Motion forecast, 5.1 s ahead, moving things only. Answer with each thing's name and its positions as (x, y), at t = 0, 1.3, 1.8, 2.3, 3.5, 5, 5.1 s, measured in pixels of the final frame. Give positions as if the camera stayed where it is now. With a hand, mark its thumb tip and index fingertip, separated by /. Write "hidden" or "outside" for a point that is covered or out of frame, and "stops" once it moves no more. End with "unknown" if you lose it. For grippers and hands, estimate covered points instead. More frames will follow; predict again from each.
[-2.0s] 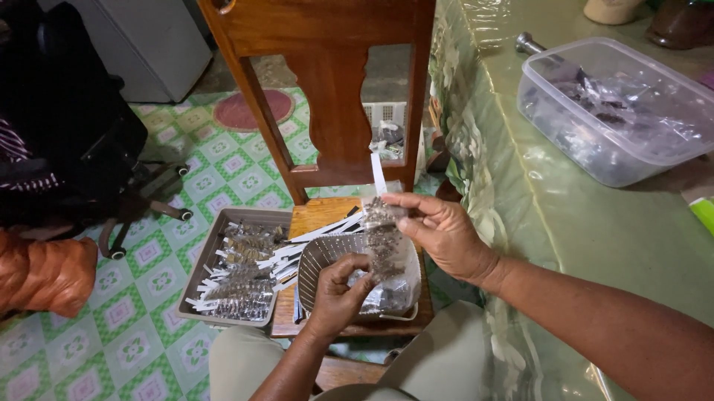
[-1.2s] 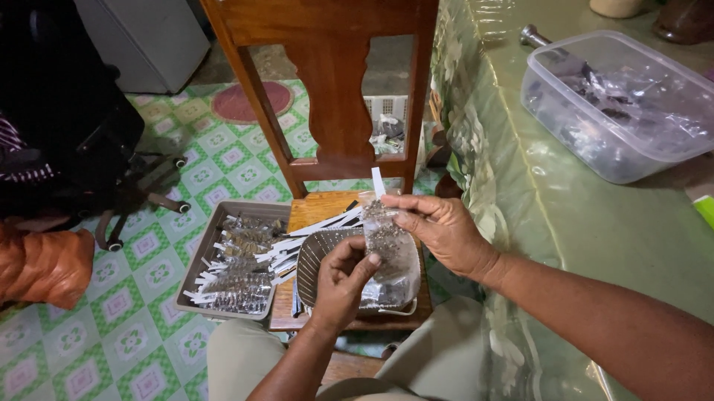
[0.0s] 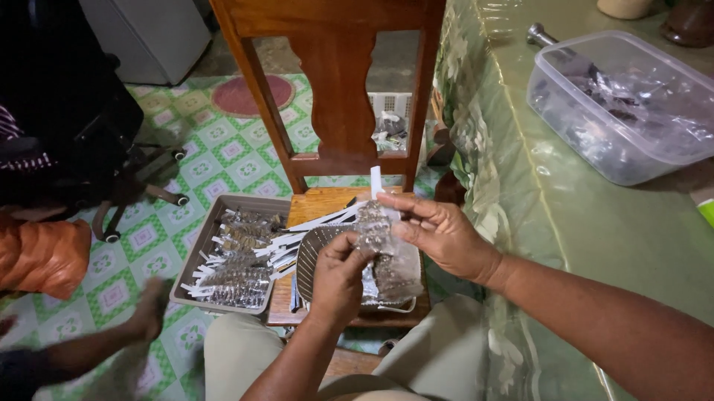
paper strip filled with small clear spice packets: (382, 243) (369, 235) (370, 236) (376, 239) (386, 234) (379, 252) (382, 250)
left hand: (376, 244)/(373, 244) (351, 228)/(350, 235) (353, 229)/(353, 236) (355, 232)/(364, 235) (387, 261)/(381, 255) (350, 237)/(359, 231) (359, 244)/(366, 226)
right hand: (392, 226)/(383, 192) (384, 255)/(363, 213) (387, 256)/(364, 220) (382, 242)/(376, 233) (390, 225)/(385, 216) (384, 242)/(369, 225) (386, 235)/(375, 219)

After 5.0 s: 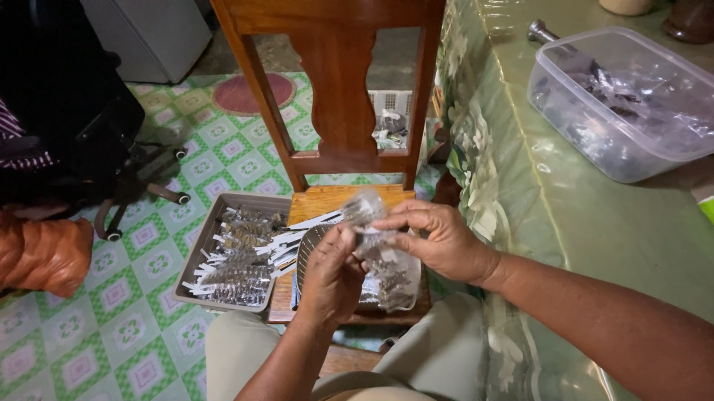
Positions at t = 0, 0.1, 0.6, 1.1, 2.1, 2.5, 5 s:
paper strip filled with small clear spice packets: (379, 247) (383, 245) (394, 239) (392, 239) (386, 242) (374, 259) (228, 271)
left hand: (351, 233)/(360, 227) (360, 240)/(367, 222) (400, 289)/(383, 229) (392, 275)/(382, 230) (369, 270)/(379, 232) (350, 258)/(358, 237) (210, 316)/(202, 317)
right hand: (385, 237)/(370, 221) (387, 231)/(376, 214) (395, 213)/(389, 198) (393, 213)/(388, 198) (389, 225)/(380, 211) (385, 270)/(369, 259) (501, 276)/(490, 256)

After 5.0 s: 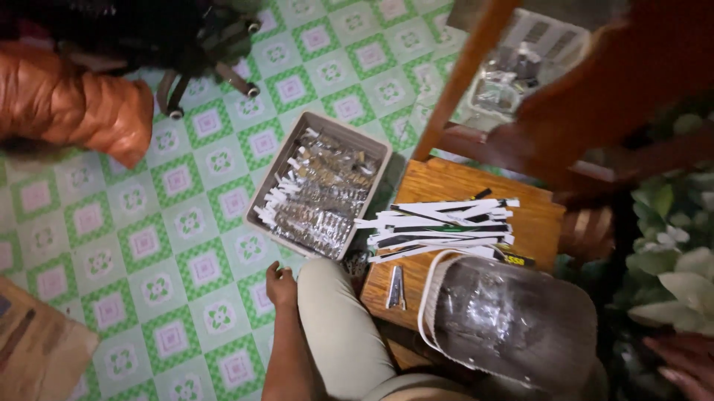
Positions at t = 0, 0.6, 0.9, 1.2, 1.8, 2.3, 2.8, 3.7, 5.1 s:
left hand: (286, 266)/(275, 261) (347, 248)/(341, 234) (452, 274)/(455, 260) (392, 227)/(390, 219) (359, 240)/(362, 243) (373, 256)/(369, 254) (375, 258)/(372, 266) (428, 257)/(432, 252) (458, 279)/(455, 271)
right hand: (658, 366)/(649, 333) (669, 384)/(652, 351) (665, 377)/(651, 347) (659, 381)/(642, 354) (647, 386)/(620, 347) (649, 386)/(620, 344) (650, 383)/(622, 341) (652, 370)/(652, 360) (652, 386)/(640, 390)

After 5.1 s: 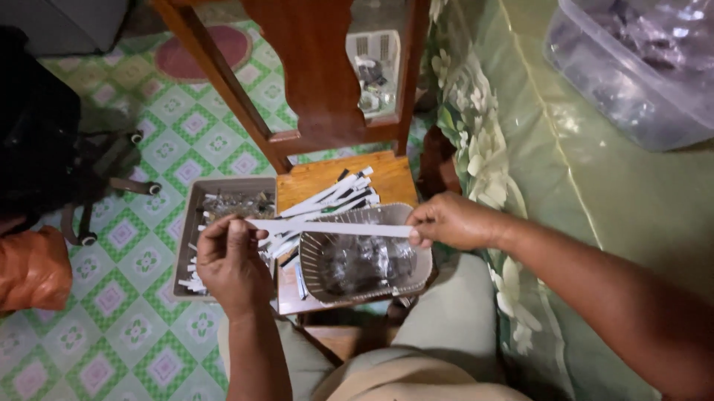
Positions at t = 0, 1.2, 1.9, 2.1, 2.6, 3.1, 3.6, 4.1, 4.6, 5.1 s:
long white cardboard strip: (329, 228) (366, 127) (367, 115) (366, 108) (371, 101) (362, 99) (355, 110) (325, 137) (294, 174) (343, 141)
small clear spice packet: hidden hidden hidden hidden hidden hidden (342, 248) (364, 239) (367, 235) (370, 235)
left hand: (237, 224)/(235, 220) (346, 271)/(334, 263) (346, 266)/(333, 262) (342, 255)/(334, 254) (347, 252)/(343, 247) (339, 239)/(335, 238) (354, 238)/(347, 233) (368, 227)/(355, 224) (353, 252)/(346, 219) (350, 239)/(350, 233)
right hand: (411, 234)/(410, 242) (406, 204)/(401, 192) (406, 197)/(399, 184) (409, 198)/(400, 184) (408, 197)/(400, 180) (404, 199)/(396, 183) (400, 193)/(392, 153) (389, 227)/(374, 222) (381, 231)/(381, 231) (388, 220)/(379, 213)

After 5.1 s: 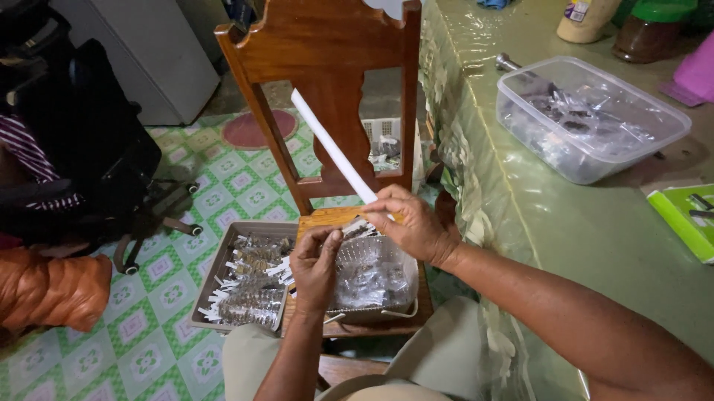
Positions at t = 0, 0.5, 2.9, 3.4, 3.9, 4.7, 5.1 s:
long white cardboard strip: (340, 159) (314, 158) (287, 161) (298, 163) (276, 156) (248, 141) (228, 147)
small clear spice packet: (356, 231) (360, 233) (357, 261) (354, 261) (345, 255) (354, 256) (356, 253)
left hand: (341, 234)/(342, 231) (352, 235)/(351, 234) (347, 254)/(342, 260) (344, 250)/(345, 254) (333, 245)/(334, 249) (347, 244)/(344, 251) (349, 247)/(346, 253)

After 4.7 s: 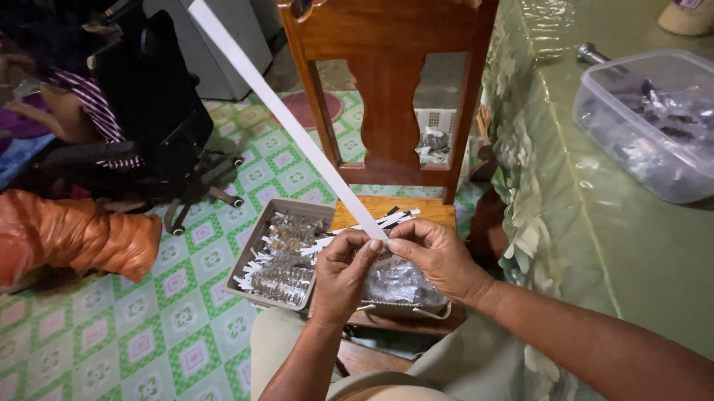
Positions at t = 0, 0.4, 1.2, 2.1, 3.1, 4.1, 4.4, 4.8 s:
long white cardboard strip: (290, 123) (270, 127) (282, 142) (273, 140) (343, 158) (329, 130) (317, 119) (288, 113)
small clear spice packet: (385, 254) (387, 251) (387, 253) (387, 256) (390, 251) (392, 243) stops
metal stapler: hidden hidden hidden hidden (325, 286) (301, 268) (299, 212) (347, 223)
left hand: (380, 241)/(376, 247) (381, 243)/(378, 250) (379, 239)/(377, 245) (378, 242)/(372, 248) (305, 225)/(309, 222) (323, 283)/(323, 283) (323, 235)/(312, 221) (367, 247)/(358, 236)
right hand: (387, 241)/(386, 234) (388, 240)/(388, 234) (389, 243)/(388, 240) (388, 246)/(384, 237) (398, 238)/(397, 231) (399, 233)/(397, 229) (400, 231)/(399, 228) (399, 232)/(401, 235)

